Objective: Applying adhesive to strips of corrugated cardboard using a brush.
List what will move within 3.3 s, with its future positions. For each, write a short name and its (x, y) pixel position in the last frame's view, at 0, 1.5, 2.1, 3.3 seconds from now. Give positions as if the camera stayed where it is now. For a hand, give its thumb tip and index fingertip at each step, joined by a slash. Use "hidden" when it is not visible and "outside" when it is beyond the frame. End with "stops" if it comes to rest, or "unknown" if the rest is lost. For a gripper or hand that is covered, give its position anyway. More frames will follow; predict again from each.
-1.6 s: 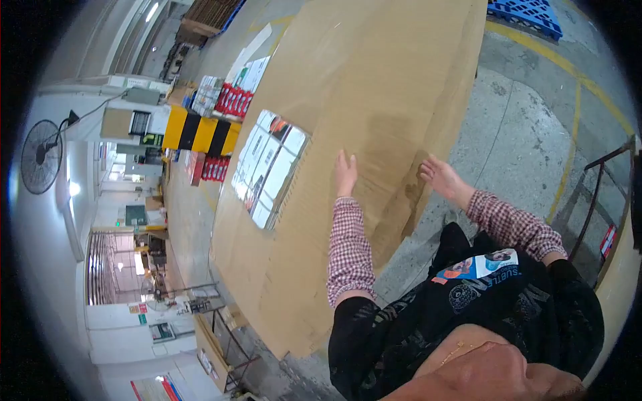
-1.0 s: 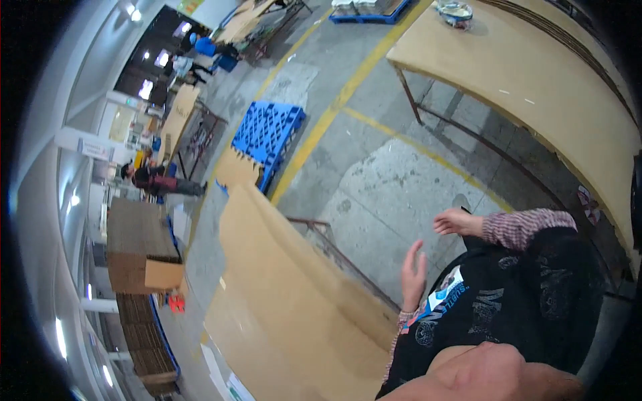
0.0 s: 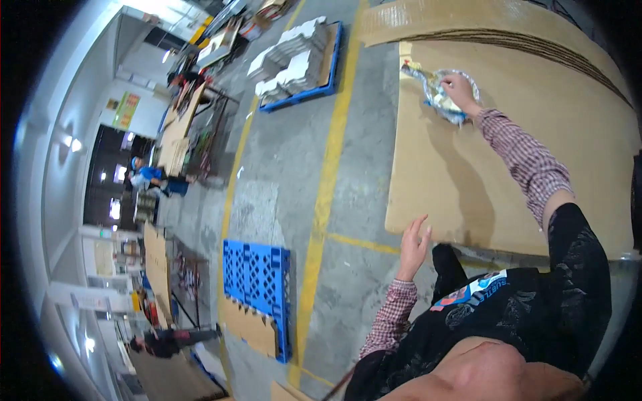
glue brush with red-tipped handle: (441, 88) (610, 247) (520, 374) outside
plastic-lined glue bowl with handle: (451, 99) (465, 76) hidden outside
left hand: (429, 230)/(425, 217) (463, 100)/(461, 97) (624, 226)/(627, 223) outside
right hand: (442, 85)/(441, 83) (606, 267)/(601, 263) (479, 396)/(490, 390) outside

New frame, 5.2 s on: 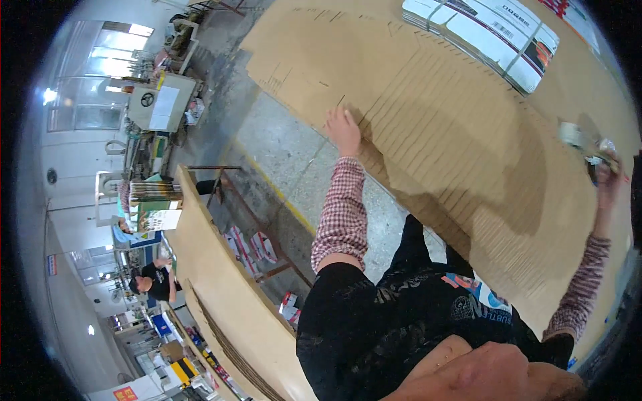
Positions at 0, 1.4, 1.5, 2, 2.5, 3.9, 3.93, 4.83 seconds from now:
glue brush with red-tipped handle: (589, 145) (487, 160) (455, 104) (531, 164) (458, 97) (383, 92) (379, 90) (387, 100)
left hand: (346, 113)/(338, 106) (358, 114)/(348, 104) (359, 114)/(350, 102) (356, 117)/(346, 105) stops
right hand: (610, 157)/(607, 149) (481, 139)/(486, 145) (450, 95)/(454, 101) (530, 133)/(532, 142) (447, 76)/(454, 82) (384, 90)/(389, 91) (383, 88)/(387, 89) (387, 93)/(398, 98)

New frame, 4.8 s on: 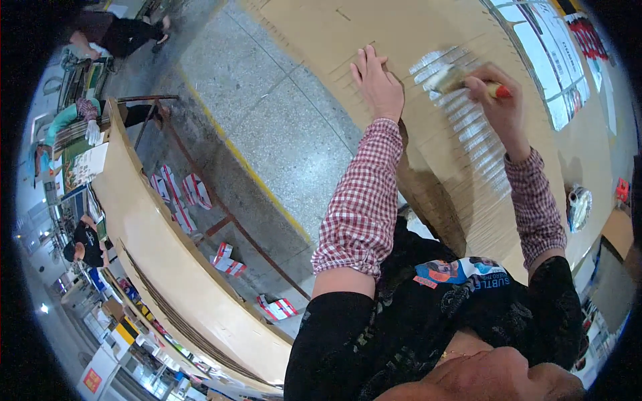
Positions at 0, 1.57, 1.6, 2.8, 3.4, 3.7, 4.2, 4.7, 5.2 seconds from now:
glue brush with red-tipped handle: (459, 82) (499, 42) (498, 42) (533, 97) (502, 45) (515, 53) (528, 78) (522, 76) (507, 35)
left hand: (384, 69)/(372, 48) (378, 76)/(366, 50) (378, 76)/(367, 51) (372, 75)/(353, 58) unknown
right hand: (467, 76)/(473, 88) (511, 26)/(508, 39) (512, 26)/(508, 39) (554, 89)/(544, 89) (511, 33)/(505, 40) (529, 41)/(522, 47) (542, 71)/(535, 79) (532, 69)/(526, 74) (521, 25)/(516, 33)

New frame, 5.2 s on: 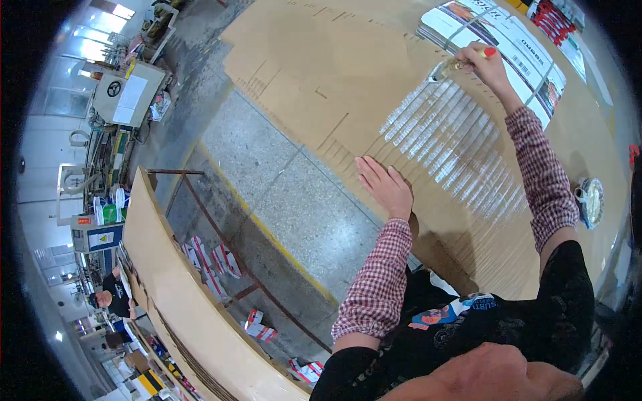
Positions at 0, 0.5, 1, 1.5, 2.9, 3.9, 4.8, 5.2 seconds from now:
glue brush with red-tipped handle: (455, 65) (460, 88) (437, 137) (441, 155) (404, 120) (493, 124) (503, 126) (512, 137)
right hand: (463, 49)/(463, 60) (458, 72)/(461, 83) (440, 124)/(446, 130) (442, 150)/(447, 149) (403, 110)/(414, 109) (501, 112)/(499, 120) (515, 113)/(512, 120) (523, 126)/(521, 134)

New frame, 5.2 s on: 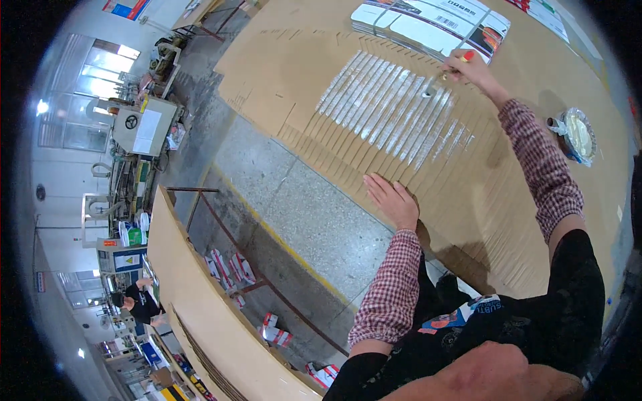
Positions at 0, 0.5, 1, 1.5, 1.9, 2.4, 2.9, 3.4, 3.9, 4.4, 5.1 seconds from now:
glue brush with red-tipped handle: (443, 76) (497, 78) (448, 93) (435, 75) (461, 91) (502, 122) (596, 131) (573, 123) (580, 125) (509, 147) (472, 125)
right hand: (449, 61)/(452, 70) (516, 60)/(504, 60) (449, 76)/(451, 83) (437, 57)/(439, 64) (465, 71)/(468, 79) (507, 101)/(507, 107) (603, 122)/(602, 121) (577, 111)/(578, 112) (585, 112)/(586, 110) (530, 134)/(523, 131) (480, 113)/(480, 116)

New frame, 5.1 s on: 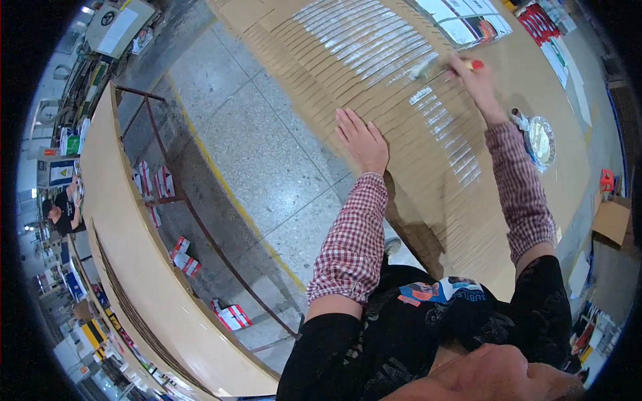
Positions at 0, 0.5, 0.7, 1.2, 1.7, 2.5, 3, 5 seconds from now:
glue brush with red-tipped handle: (439, 66) (434, 77) (424, 95) (395, 71) (407, 103) (473, 121) (382, 69) (436, 73)
left hand: (372, 123)/(347, 109) (370, 125)/(345, 111) (372, 125)/(346, 111) (382, 126)/(357, 111) (373, 127)/(348, 113) (375, 137)/(351, 123) (381, 138)/(359, 123) (368, 137)/(341, 124)
right hand: (451, 56)/(450, 63) (442, 60)/(444, 71) (433, 86)/(437, 92) (401, 64)/(406, 66) (417, 102)/(418, 101) (496, 117)/(488, 113) (387, 55)/(388, 63) (448, 56)/(449, 63)

